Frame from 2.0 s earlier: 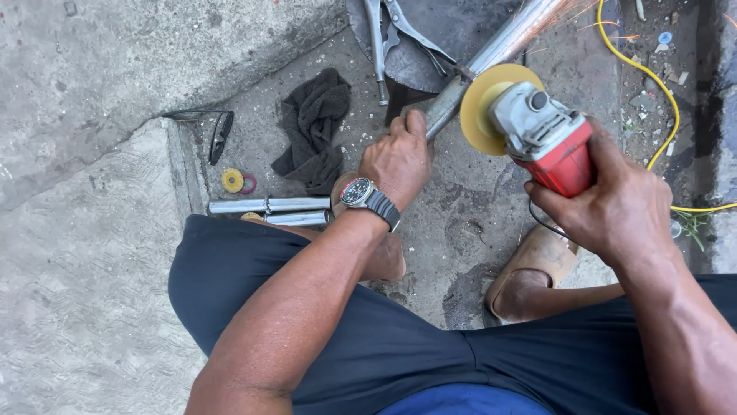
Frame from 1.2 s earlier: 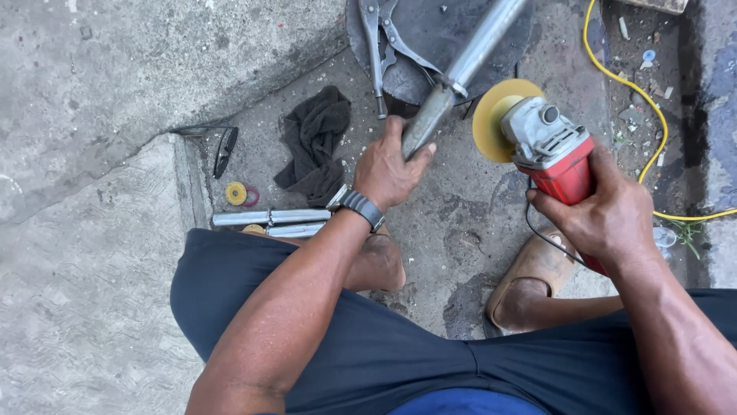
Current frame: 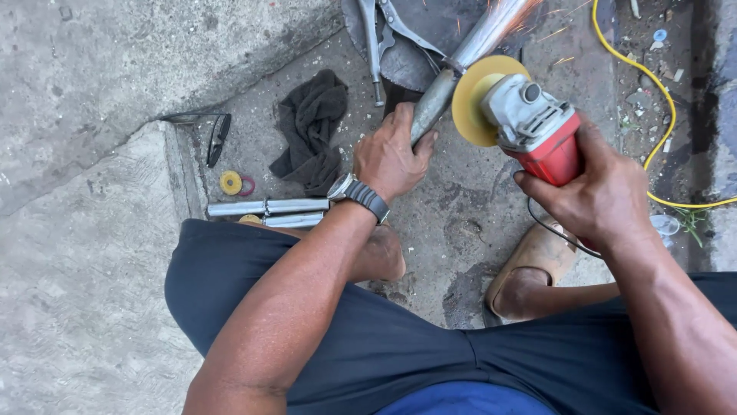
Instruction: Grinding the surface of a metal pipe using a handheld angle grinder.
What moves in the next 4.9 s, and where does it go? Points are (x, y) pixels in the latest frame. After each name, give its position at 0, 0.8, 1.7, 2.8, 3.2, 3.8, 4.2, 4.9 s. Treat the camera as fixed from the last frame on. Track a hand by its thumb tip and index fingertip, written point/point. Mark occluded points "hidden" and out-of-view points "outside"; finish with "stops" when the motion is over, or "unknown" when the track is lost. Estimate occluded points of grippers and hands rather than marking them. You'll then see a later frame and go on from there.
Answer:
red angle grinder: (549, 152) (555, 151) (541, 144) (560, 157) (563, 161) (561, 163) (562, 160) (705, 157)
metal pipe with welded collar: (454, 69) (458, 72) (451, 67) (462, 74) (464, 76) (466, 80) (473, 81) (497, 50)
left hand: (433, 133)/(412, 117) (433, 141)/(415, 121) (429, 132)/(411, 113) (439, 140)/(416, 115) (439, 138)/(417, 117) (439, 144)/(420, 131) (424, 131)/(420, 133) (498, 163)/(491, 120)
right hand: (524, 180)/(561, 116) (530, 180)/(568, 125) (516, 172)/(559, 99) (533, 183)/(575, 120) (535, 188)/(579, 122) (535, 192)/(577, 142) (537, 196)/(579, 127) (678, 152)/(725, 118)

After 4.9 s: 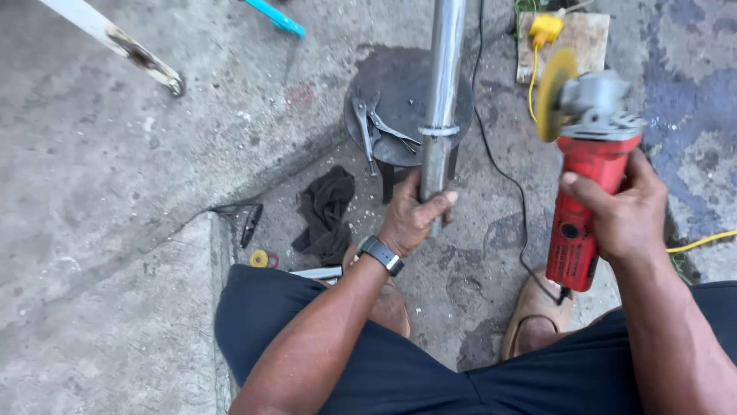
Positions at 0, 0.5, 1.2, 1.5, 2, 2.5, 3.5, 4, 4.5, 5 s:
red angle grinder: (588, 179) (657, 168) (587, 199) (597, 194) (612, 219) (580, 213) (567, 201) (578, 200) stops
metal pipe with welded collar: (439, 130) (541, 205) (558, 217) (498, 195) (410, 183) (416, 163) (420, 170) (433, 170) (435, 166) (449, 180)
left hand: (453, 196)/(448, 174) (579, 300)/(527, 249) (554, 283)/(519, 240) (506, 245)/(495, 236) (444, 213)/(435, 201) (467, 205)/(457, 182) (457, 198)/(456, 197) (453, 205)/(449, 194) (453, 201)/(428, 175) (474, 222)/(463, 206)
right hand: (568, 177)/(592, 154) (697, 142)/(652, 144) (598, 159)/(593, 161) (605, 166)/(591, 179) (637, 192)/(624, 191) (595, 196)/(561, 200) (595, 191)/(551, 189) (604, 192)/(562, 183) stops

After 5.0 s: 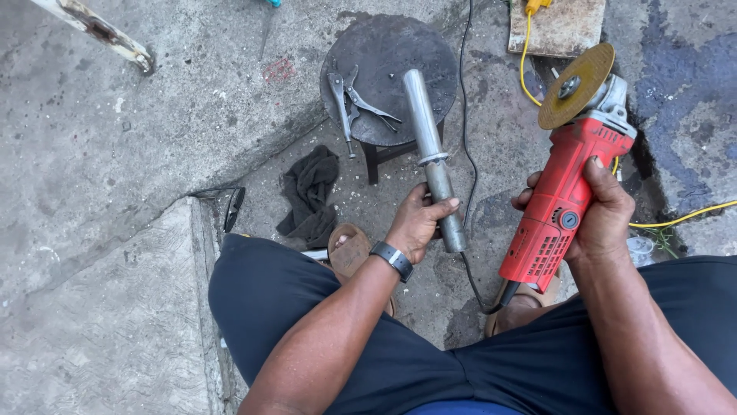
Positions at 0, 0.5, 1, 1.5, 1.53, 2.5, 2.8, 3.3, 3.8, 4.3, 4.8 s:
red angle grinder: (569, 178) (612, 167) (649, 158) (634, 161) (630, 164) (597, 171) (569, 172) (532, 180) (489, 203) (497, 195) (488, 177)
metal pipe with welded collar: (433, 159) (430, 115) (424, 108) (426, 113) (424, 119) (418, 153) (416, 155) (430, 142) (430, 143) (434, 134) (434, 134)
dark cloth rag: (309, 194) (309, 194) (309, 194) (309, 194) (309, 194) (309, 194) (309, 194) (309, 194) (309, 194) (311, 190) (318, 179)
left hand: (458, 202)/(448, 186) (485, 105)/(460, 111) (452, 85)/(467, 100) (386, 141)/(379, 120) (387, 139)/(379, 121) (428, 190)/(428, 189) (421, 185)/(428, 189) (440, 171)/(454, 173) (434, 173)/(463, 171) (333, 210)/(317, 203) (309, 187)/(311, 190)
right hand: (594, 166)/(551, 158) (645, 158)/(594, 148) (694, 146)/(636, 134) (673, 145)/(620, 148) (672, 146)/(618, 149) (622, 159)/(581, 163) (590, 164)/(557, 156) (547, 171)/(511, 162) (497, 191)/(474, 189) (514, 182)/(480, 171) (504, 169)/(466, 160)

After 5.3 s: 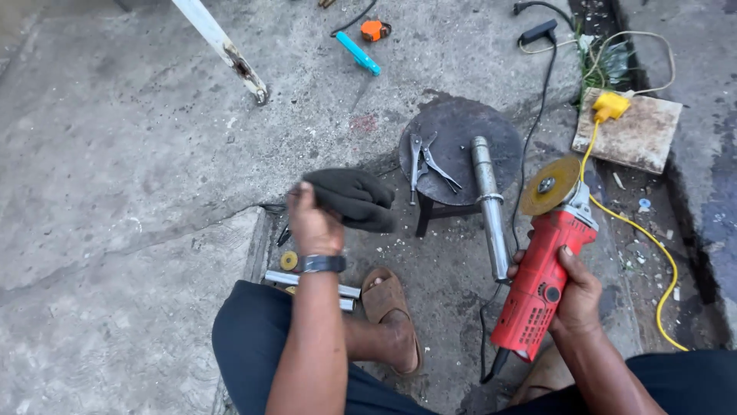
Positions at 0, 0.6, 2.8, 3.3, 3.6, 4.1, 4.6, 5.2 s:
red angle grinder: (545, 263) (541, 261) (666, 331) (673, 345) (681, 337) (657, 308) (621, 291) (602, 290)
metal pipe with welded collar: (489, 199) (489, 199) (495, 258) (496, 268) (480, 221) (461, 181) (484, 175) (458, 196)
dark cloth rag: (349, 198) (458, 271) (389, 218) (393, 230) (447, 243) (439, 202) (456, 196) (438, 206)
left hand: (307, 182)/(309, 182) (466, 245)/(470, 240) (474, 244)/(469, 247) (475, 256)/(467, 246) (464, 252)/(451, 213) (467, 213)/(450, 185) (480, 217)/(466, 192) (445, 224)/(436, 190)
right hand: (564, 253)/(533, 239) (562, 250)/(529, 242) (703, 306)/(687, 276) (705, 318)/(681, 290) (723, 312)/(703, 289) (714, 293)/(692, 252) (626, 298)/(603, 278) (607, 287)/(583, 280)

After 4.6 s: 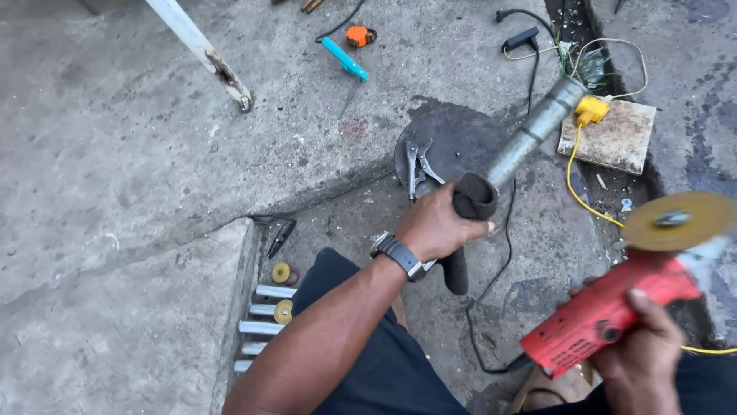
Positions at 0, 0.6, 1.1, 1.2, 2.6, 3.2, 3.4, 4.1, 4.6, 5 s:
red angle grinder: (628, 294) (606, 292) (600, 287) (597, 288) (563, 294) (564, 294) (579, 294) (577, 296) (574, 304) (552, 302)
metal pipe with welded collar: (492, 184) (462, 204) (443, 200) (443, 198) (299, 158) (453, 175) (491, 190) (493, 193) (486, 180) (482, 184)
dark cloth rag: (470, 207) (442, 217) (428, 211) (427, 211) (304, 174) (434, 179) (474, 192) (470, 190) (467, 176) (462, 173)
locking pliers: (419, 168) (419, 168) (419, 168) (419, 168) (327, 162) stops
left hand: (491, 227)/(473, 201) (451, 233)/(438, 199) (432, 231)/(422, 193) (435, 227)/(425, 194) (321, 168)/(305, 164) (430, 193)/(428, 163) (455, 198)/(473, 180) (463, 205)/(473, 176) (476, 191)/(469, 163) (461, 171)/(456, 171)
right hand: (634, 300)/(608, 281) (612, 290)/(586, 283) (605, 282)/(582, 279) (602, 281)/(579, 279) (560, 284)/(548, 286) (560, 288)/(553, 289) (580, 293)/(564, 288) (591, 300)/(558, 279) (575, 301)/(555, 303) (551, 312)/(529, 304)

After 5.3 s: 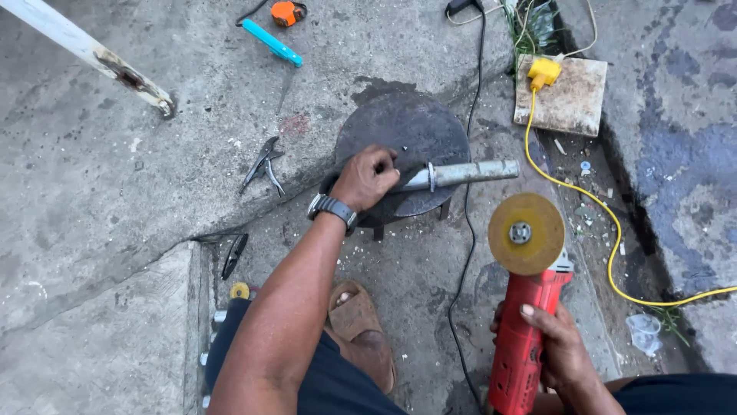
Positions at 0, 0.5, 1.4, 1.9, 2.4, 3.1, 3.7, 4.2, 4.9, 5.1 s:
red angle grinder: (526, 305) (514, 305) (521, 305) (518, 302) (536, 278) (544, 277) (542, 278) (532, 276) (540, 282) (539, 277)
metal pipe with welded collar: (432, 176) (430, 176) (433, 186) (433, 188) (425, 205) (343, 237) (425, 276) (410, 267) (409, 268) (421, 268)
dark cloth rag: (394, 184) (399, 178) (401, 180) (407, 187) (309, 187) (355, 290) (436, 336) (414, 322) (401, 288) (387, 282)
left hand: (397, 171)/(390, 177) (410, 194)/(401, 163) (412, 203)/(399, 171) (407, 215)/(398, 180) (387, 184)/(379, 202) (356, 273)/(355, 254) (429, 314)/(433, 299) (418, 300)/(419, 294) (420, 301)/(396, 288) (424, 306)/(403, 282)
right hand: (523, 310)/(510, 301) (506, 311)/(509, 299) (510, 304)/(519, 296) (506, 301)/(516, 292) (528, 277)/(525, 279) (542, 270)/(533, 274) (539, 270)/(532, 274) (528, 270)/(527, 273) (535, 274)/(530, 279) (536, 274)/(529, 280)

